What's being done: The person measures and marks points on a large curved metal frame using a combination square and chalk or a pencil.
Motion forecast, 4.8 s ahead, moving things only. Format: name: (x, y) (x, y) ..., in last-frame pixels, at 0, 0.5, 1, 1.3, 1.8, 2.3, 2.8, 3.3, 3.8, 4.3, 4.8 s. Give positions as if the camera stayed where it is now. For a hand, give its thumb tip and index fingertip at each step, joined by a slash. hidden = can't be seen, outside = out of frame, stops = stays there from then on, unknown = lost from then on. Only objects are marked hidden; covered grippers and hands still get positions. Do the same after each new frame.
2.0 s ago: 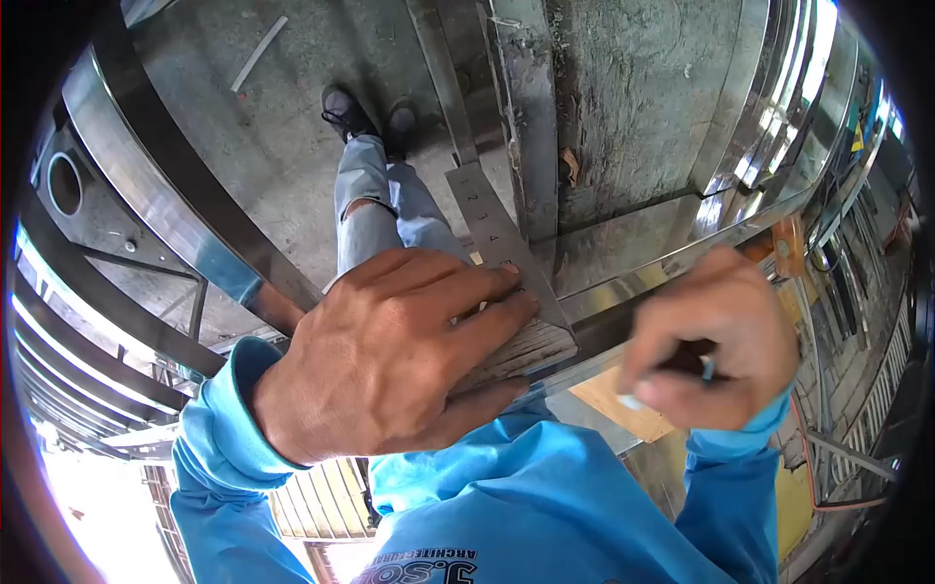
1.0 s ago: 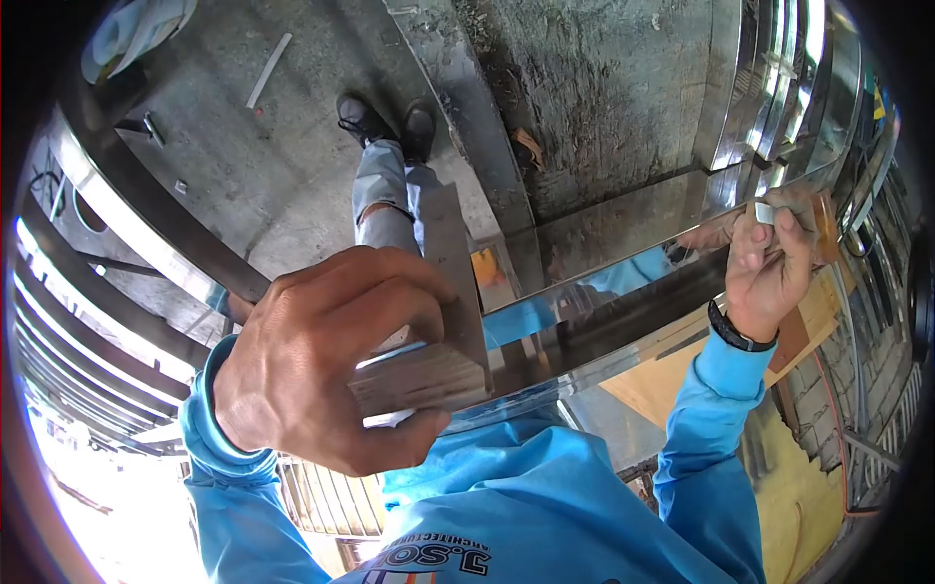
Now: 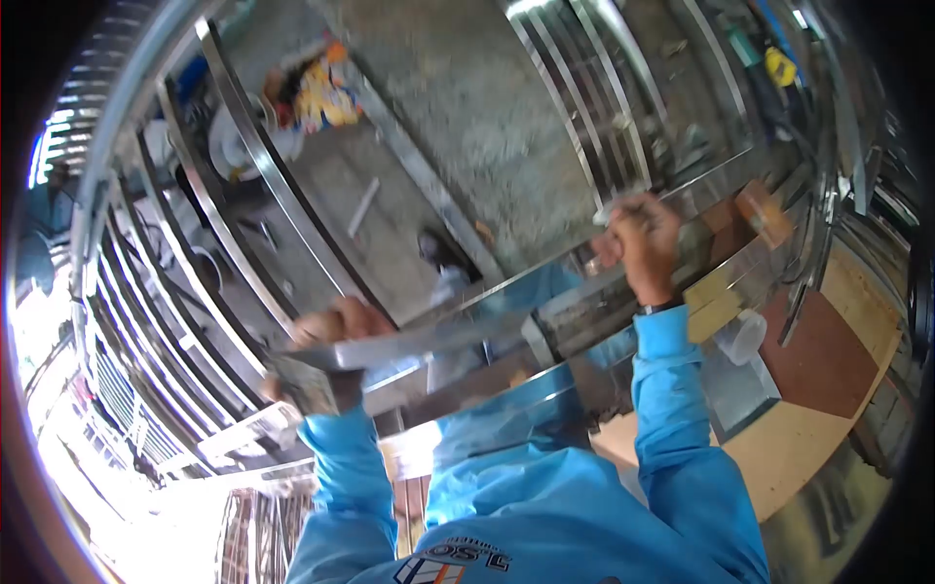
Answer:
metal try square: (348, 365) (447, 481) (435, 478) (477, 512) (487, 500) (609, 330) (614, 362) (634, 350) stops
white-tipped marking pen: (603, 216) (634, 232) (593, 437) (583, 518) hidden hidden hidden hidden hidden hidden hidden
left hand: (294, 378)/(342, 345) (378, 555)/(449, 487) (448, 525)/(415, 496) (451, 554)/(488, 530) (484, 546)/(488, 518) (381, 498)/(384, 474) (333, 474)/(338, 456) (292, 437)/(271, 430) (305, 420)/(275, 407) (314, 418)/(285, 396) (315, 425)/(298, 404)
right hand: (613, 210)/(613, 213) (642, 235)/(635, 233) (610, 426)/(601, 432) (593, 503)/(569, 508) (488, 560)/(496, 540) (600, 379)/(625, 360) (594, 404)/(629, 387) (569, 336)/(607, 291) (538, 303)/(549, 262) (538, 294)/(545, 265) (545, 260)/(548, 224)

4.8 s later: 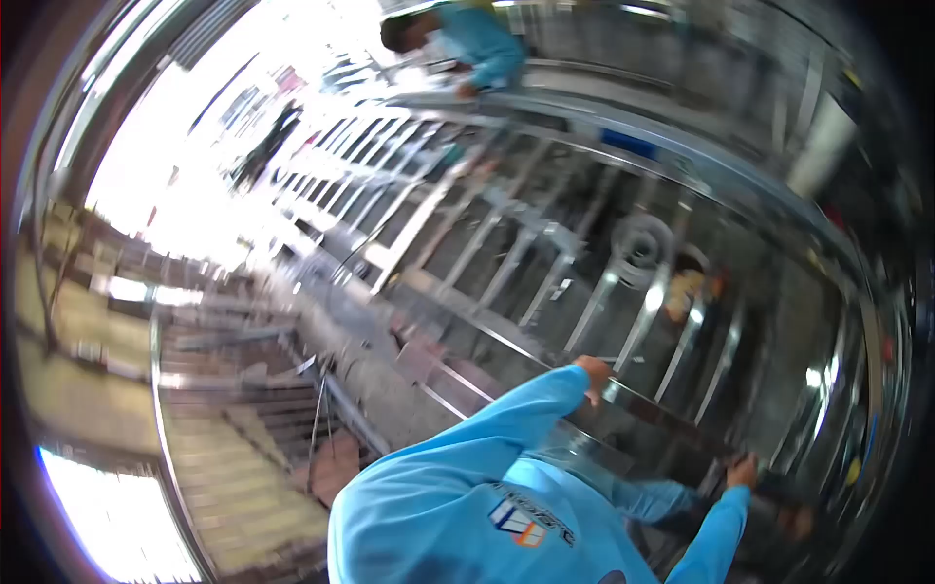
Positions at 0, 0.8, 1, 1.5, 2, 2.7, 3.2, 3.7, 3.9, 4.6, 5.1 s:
left hand: (595, 403)/(595, 384) (592, 398)/(596, 387) (592, 400)/(596, 387) (593, 399)/(596, 388) (591, 394)/(597, 375) (453, 340)/(440, 330) (483, 344)/(467, 324) (545, 335)/(548, 344) (544, 332)/(551, 349) (541, 336)/(549, 357) (542, 334)/(545, 350)
right hand: (734, 460)/(746, 449) (744, 470)/(759, 447) (746, 464)/(759, 447) (726, 467)/(744, 457) (685, 457)/(694, 465) (673, 451)/(679, 465) stops

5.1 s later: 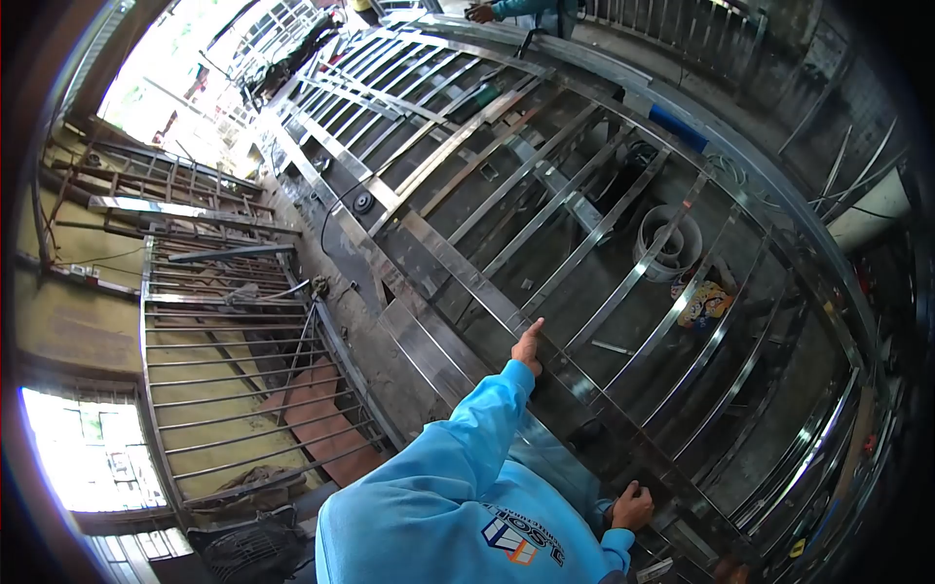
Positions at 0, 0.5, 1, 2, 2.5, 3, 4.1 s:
left hand: (541, 320)/(539, 334) (537, 318)/(541, 329) (539, 343)/(541, 339) (581, 377)/(565, 387) (586, 443)/(558, 420) stops

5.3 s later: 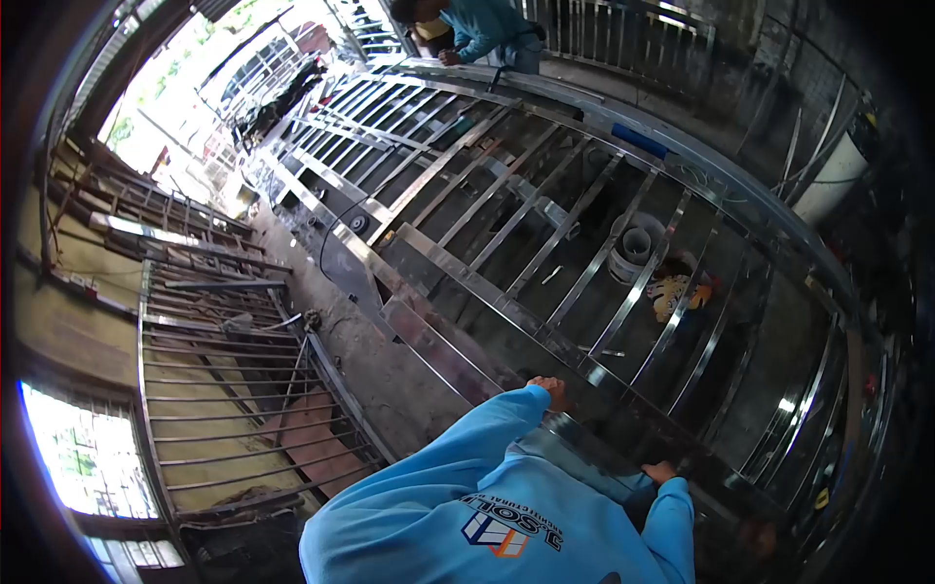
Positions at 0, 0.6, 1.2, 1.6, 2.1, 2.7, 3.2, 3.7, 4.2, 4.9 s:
left hand: (560, 398)/(549, 395) (479, 341)/(485, 347) (514, 379)/(518, 370) (434, 252)/(417, 242) (505, 357)/(507, 351) (518, 362)/(504, 355) (519, 368)/(505, 358) (522, 356)/(508, 351) (502, 346)/(495, 342) (494, 341)/(484, 337)
right hand: (641, 467)/(654, 471) (635, 462)/(649, 465) (574, 418)/(585, 427) (566, 400)/(570, 399) (580, 394)/(580, 393) (583, 416)/(589, 415) (582, 421)/(593, 428) (588, 422)/(607, 432) stops

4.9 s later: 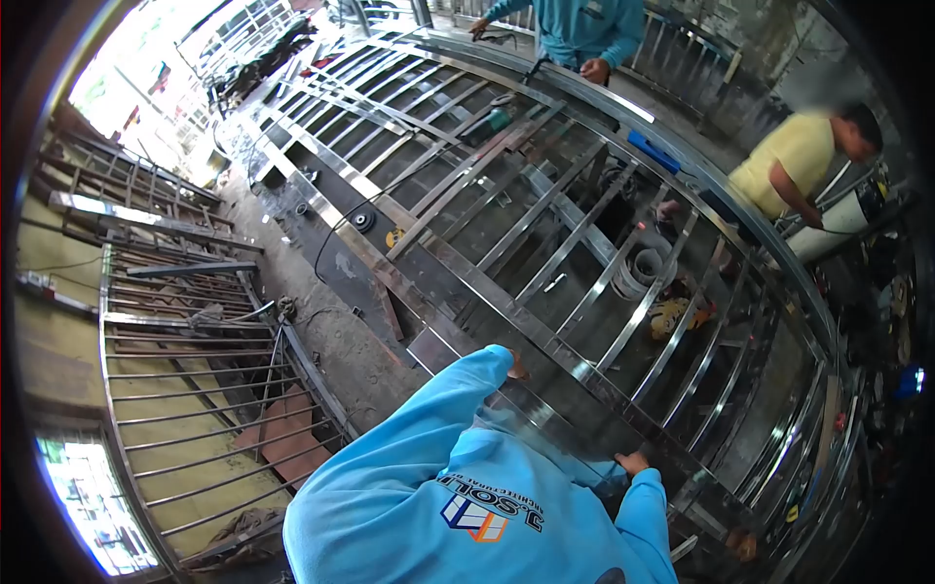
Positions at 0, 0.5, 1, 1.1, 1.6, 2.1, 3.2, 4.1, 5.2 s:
right hand: (613, 454)/(626, 460) (612, 454)/(627, 461) (609, 458)/(621, 463) (607, 464)/(609, 465) (602, 469)/(602, 465) (612, 465)/(610, 465) (600, 451)/(604, 450) (615, 447)/(620, 450) (669, 470)/(670, 465)

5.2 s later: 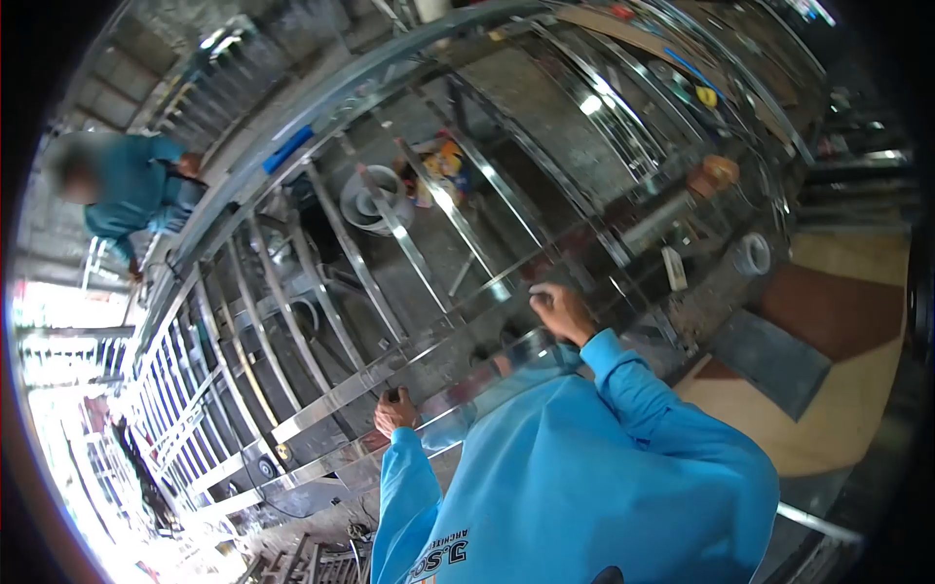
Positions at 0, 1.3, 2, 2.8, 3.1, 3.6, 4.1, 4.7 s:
metal try square: (673, 263) (576, 233) (451, 96) (456, 49) (455, 51) (457, 55) (471, 72) (477, 83)
left hand: (402, 388)/(396, 392) (608, 213)/(583, 205) (493, 84)/(486, 83) (471, 56)/(464, 52) (472, 57)/(467, 53) (473, 58)/(467, 52) (478, 61)/(473, 50) (484, 63)/(481, 57)
right hand: (533, 298)/(534, 289) (614, 204)/(612, 185) (531, 119)/(534, 116) (534, 123)/(541, 123) stops

